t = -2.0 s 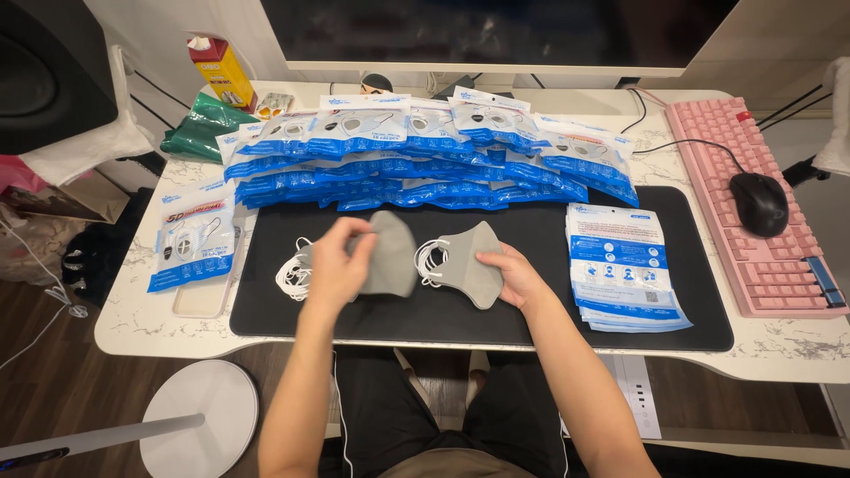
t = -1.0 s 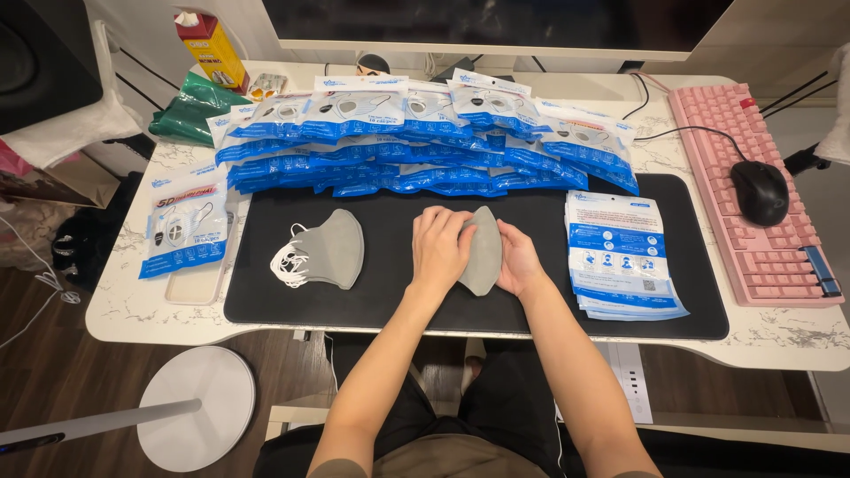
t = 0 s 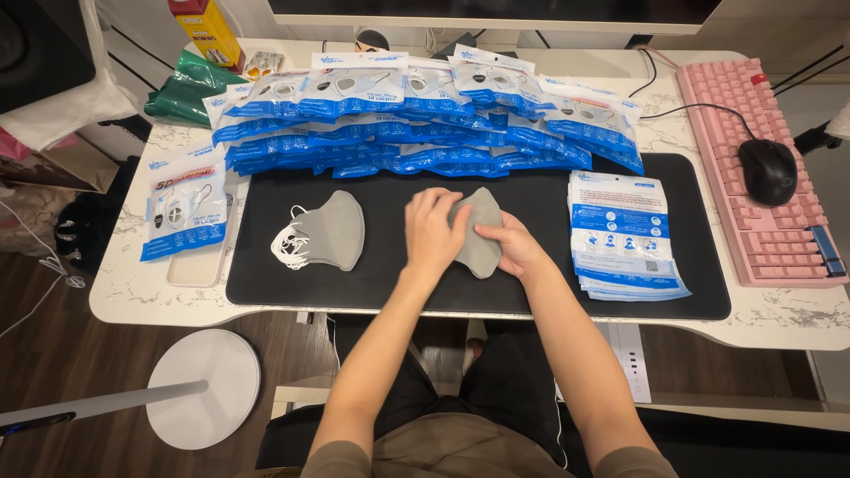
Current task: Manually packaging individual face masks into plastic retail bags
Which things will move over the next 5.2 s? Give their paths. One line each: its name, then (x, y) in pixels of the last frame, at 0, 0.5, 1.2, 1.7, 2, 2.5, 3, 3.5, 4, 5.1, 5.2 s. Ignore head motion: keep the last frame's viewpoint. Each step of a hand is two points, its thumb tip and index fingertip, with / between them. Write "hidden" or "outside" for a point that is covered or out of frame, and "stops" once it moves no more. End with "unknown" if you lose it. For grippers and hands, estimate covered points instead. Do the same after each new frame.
grey face mask: hidden hidden hidden (342, 230) (340, 228) (396, 225) (475, 233) hidden hidden hidden hidden
left hand: (467, 207)/(460, 199) (322, 208)/(321, 201) (325, 207)/(322, 206) (327, 211)/(322, 208) (321, 209)/(319, 211) (383, 197)/(379, 191) (468, 205)/(465, 200) (472, 208)/(468, 202) (467, 209)/(458, 202) (331, 210)/(324, 205) (331, 210)/(324, 206)
right hand: (473, 227)/(468, 210) (473, 229)/(467, 210) (470, 228)/(466, 210) (475, 227)/(468, 210) (475, 226)/(467, 209) (478, 223)/(468, 208) (489, 213)/(477, 206) (481, 219)/(471, 208) (474, 225)/(469, 209) stops

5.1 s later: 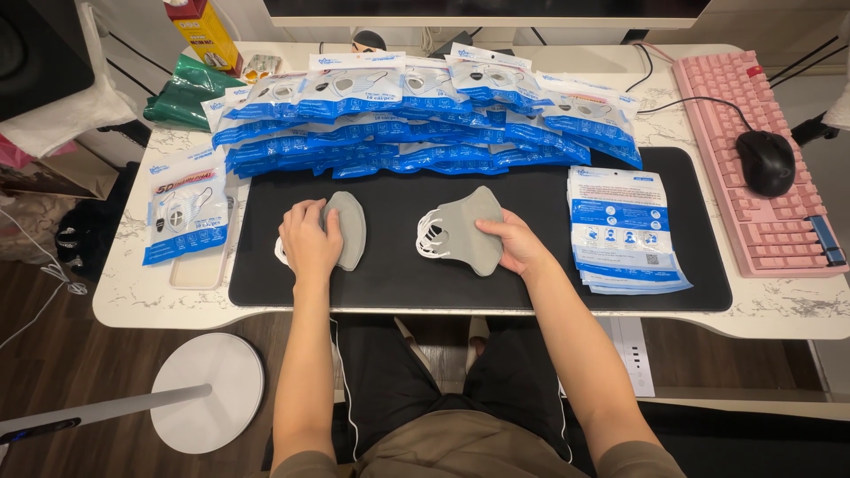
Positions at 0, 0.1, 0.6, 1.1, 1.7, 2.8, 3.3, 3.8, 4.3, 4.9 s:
grey face mask: hidden hidden (343, 231) (344, 229) (436, 232) hidden hidden hidden hidden hidden
blue and white plastic mask bag: (622, 226) (622, 226) (622, 226) (622, 226) (622, 226) (622, 226) (622, 226) (618, 227) (623, 228) (592, 203)
left hand: (332, 210)/(325, 206) (332, 210)/(325, 206) (334, 212)/(325, 206) (329, 213)/(323, 216) (432, 204)/(426, 193) (474, 208)/(468, 200) (579, 222)/(558, 214) (577, 220)/(569, 215) (587, 226)/(579, 195) (565, 209)/(593, 181)
right hand: (475, 223)/(468, 207) (474, 223)/(468, 207) (475, 224)/(468, 208) (474, 223)/(467, 208) (483, 204)/(469, 204) (472, 225)/(467, 206) (473, 222)/(470, 210) (470, 222)/(469, 212) (474, 218)/(472, 208) (478, 224)/(471, 212)

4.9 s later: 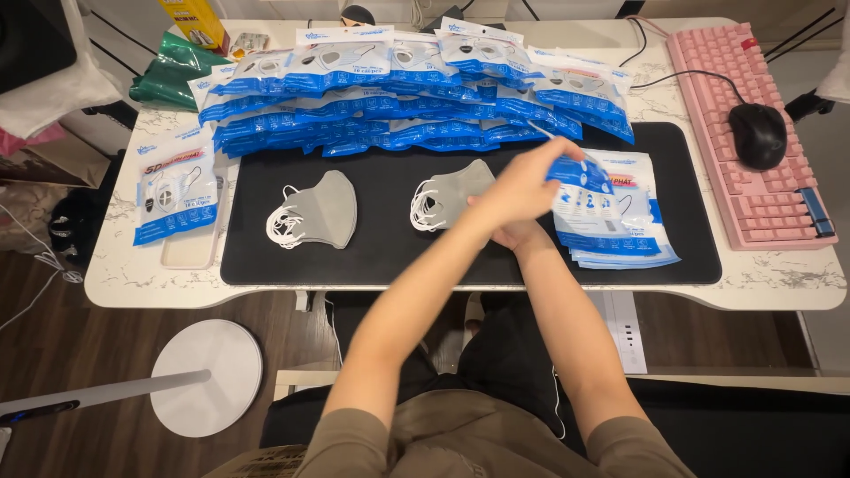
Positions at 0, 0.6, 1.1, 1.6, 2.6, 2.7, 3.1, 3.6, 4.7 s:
stack of grey face masks: (454, 197) (471, 208) (473, 208) (469, 210) (484, 211) (471, 207) (481, 209) (490, 195) hidden
blue and white plastic mask bag: (579, 179) (407, 195) (406, 200) (403, 202) (414, 202) (415, 200) (414, 201) (440, 187) (447, 199)
left hand: (552, 186)/(580, 157) (440, 170)/(441, 155) (452, 198)/(439, 192) (445, 204)/(445, 198) (439, 217)/(446, 214) (444, 217)/(453, 214) (456, 211)/(470, 205) (463, 204)/(470, 181) (472, 209)/(481, 204)
right hand: (466, 205)/(460, 193) (461, 198)/(452, 186) (462, 201)/(456, 185) (459, 207)/(456, 186) (489, 217)/(488, 194) (477, 212)/(475, 200) (468, 204)/(483, 212) (466, 195)/(477, 201) (484, 204)/(483, 226)

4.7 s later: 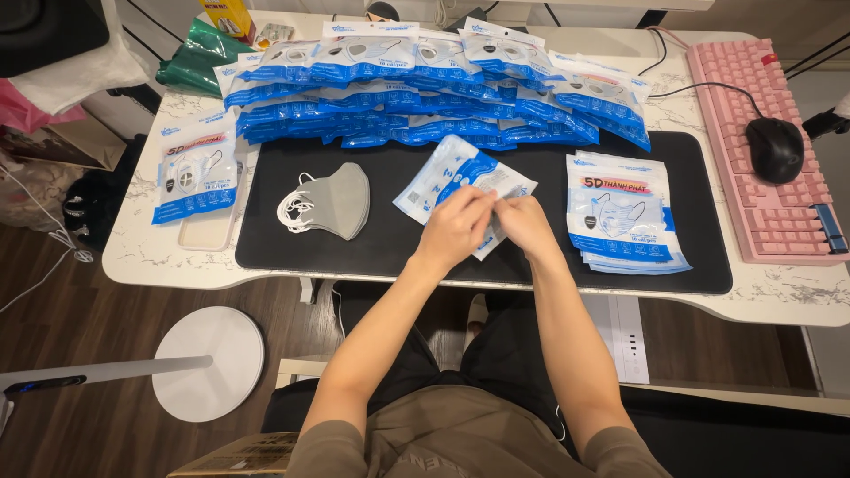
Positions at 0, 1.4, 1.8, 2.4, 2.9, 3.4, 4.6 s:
blue and white plastic mask bag: (464, 193) (472, 198) (468, 203) (466, 203) (467, 209) (463, 213) (458, 221)
left hand: (487, 203)/(496, 199) (463, 201)/(455, 180) (439, 159)/(443, 160) (438, 161)/(442, 165) (439, 165)/(442, 173) (449, 173)/(443, 177) (449, 177)/(444, 182)
right hand: (497, 201)/(495, 223) (475, 178)/(490, 170) (488, 158)/(490, 162) (494, 154)/(491, 164) (481, 167)/(485, 170) (474, 176)/(482, 173) (455, 176)/(456, 177)

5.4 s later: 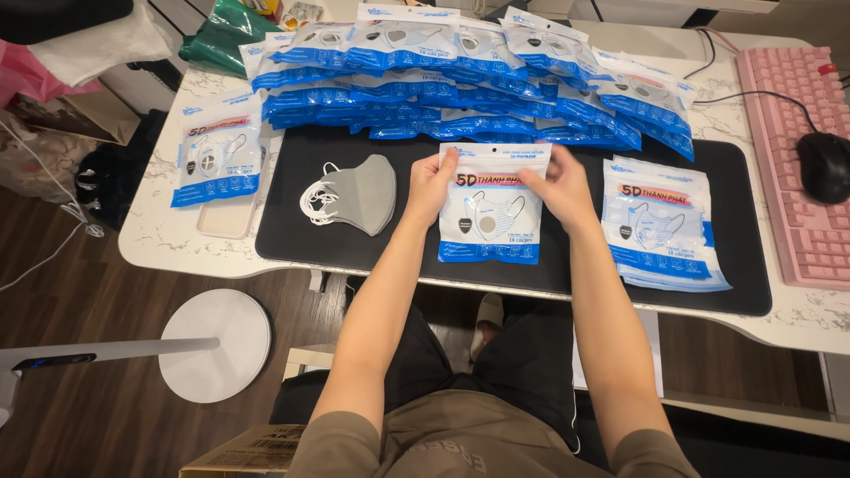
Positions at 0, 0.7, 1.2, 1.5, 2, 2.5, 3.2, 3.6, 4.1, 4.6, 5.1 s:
blue and white plastic mask bag: (493, 203) (508, 141) (194, 104) (225, 156) stops
grey face mask: hidden hidden hidden (362, 191) (362, 191) (362, 191) (503, 193) (508, 198) stops
left hand: (464, 141)/(465, 176) (482, 171)/(468, 150) (164, 137)/(132, 127) (201, 173)/(171, 162) (304, 161)/(298, 148) (379, 187)/(355, 160) (504, 174)/(501, 158) (507, 177)/(506, 168) (510, 180)/(506, 171) (368, 153)/(368, 150) (364, 172)/(361, 166)
right hand: (518, 172)/(534, 144) (552, 159)/(545, 143) (553, 160)/(534, 151) (554, 161)/(534, 154) (528, 179)/(516, 165) (524, 182)/(501, 171) (545, 162)/(497, 174) (514, 194)/(496, 177) stops

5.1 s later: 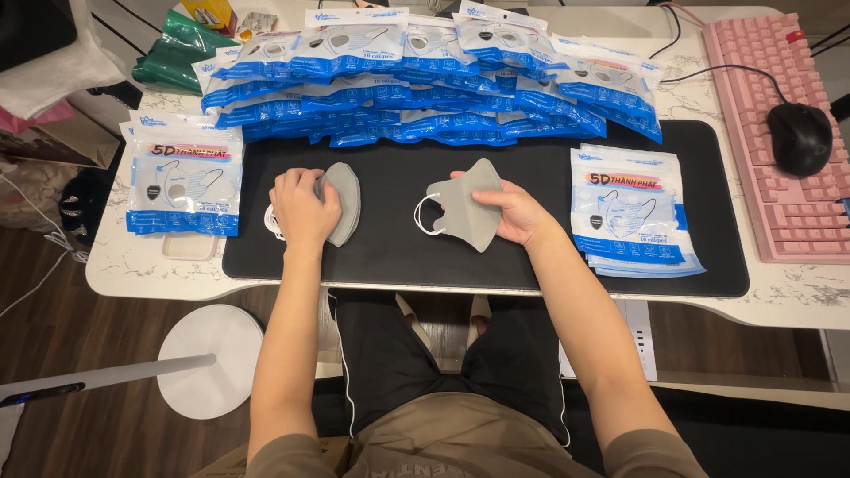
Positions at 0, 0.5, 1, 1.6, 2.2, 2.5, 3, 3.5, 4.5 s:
grey face mask: (466, 204) (467, 203) (465, 200) (488, 203) (478, 202) (478, 203) (472, 205) stops
grey face mask: (337, 203) (336, 200) (341, 198) (470, 203) hidden hidden hidden hidden hidden
left hand: (326, 185)/(323, 179) (324, 181)/(322, 176) (322, 177)/(320, 178) (465, 180)/(461, 170) (469, 176)/(464, 172) (469, 176)/(463, 173) (452, 178)/(448, 175) (323, 177)/(320, 176) (332, 182)/(323, 175)
right hand: (468, 196)/(453, 177) (471, 193)/(457, 177) (470, 188)/(455, 173) (498, 155)/(463, 168) (470, 196)/(462, 180) (473, 195)/(462, 179) (471, 196)/(464, 184) stops

